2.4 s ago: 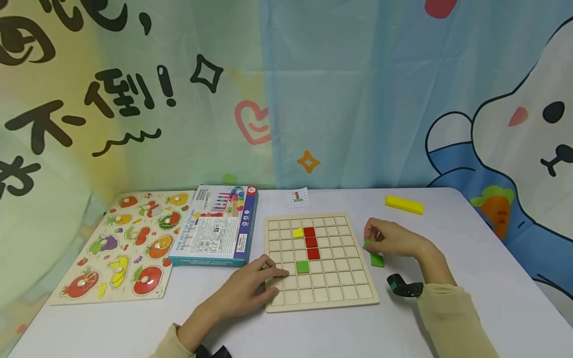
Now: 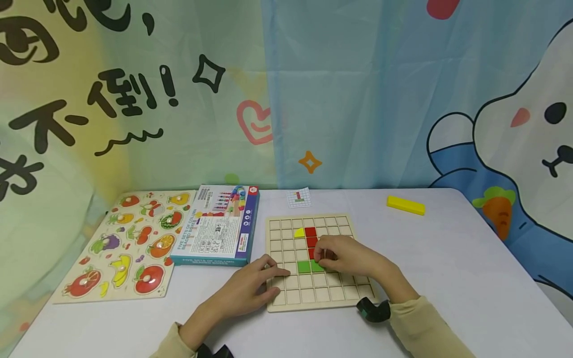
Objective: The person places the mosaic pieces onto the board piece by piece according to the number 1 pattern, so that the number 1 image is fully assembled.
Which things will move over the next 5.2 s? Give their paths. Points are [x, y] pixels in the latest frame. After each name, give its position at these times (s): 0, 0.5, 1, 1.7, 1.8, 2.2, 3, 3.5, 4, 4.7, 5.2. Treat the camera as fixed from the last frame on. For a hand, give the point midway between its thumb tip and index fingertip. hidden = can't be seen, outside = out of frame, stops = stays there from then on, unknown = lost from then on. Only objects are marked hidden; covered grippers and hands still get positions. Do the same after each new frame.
green square mosaic tile: [380, 262] [380, 262] [380, 262] [380, 262] [380, 262] [379, 262] [375, 256] [367, 248] [350, 250] [333, 261] [329, 264]
right hand: [325, 261] [323, 262] [329, 257] [363, 246] [368, 247] [378, 253] [378, 256] [370, 248] [354, 249] [336, 260] [333, 263]

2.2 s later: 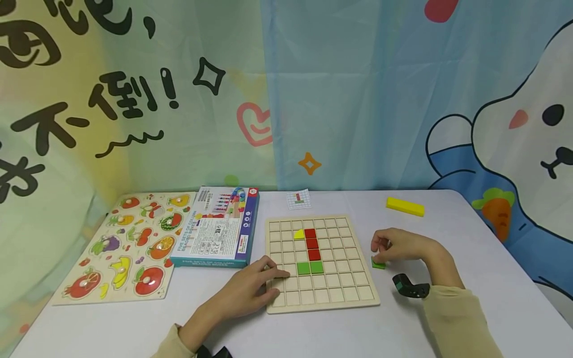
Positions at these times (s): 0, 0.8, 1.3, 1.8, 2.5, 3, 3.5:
green square mosaic tile: [379, 264] [374, 257] [366, 249] [350, 251] [333, 262] [329, 265] hidden
right hand: [378, 254] [378, 258] [370, 250] [353, 251] [336, 261] [333, 265] unknown

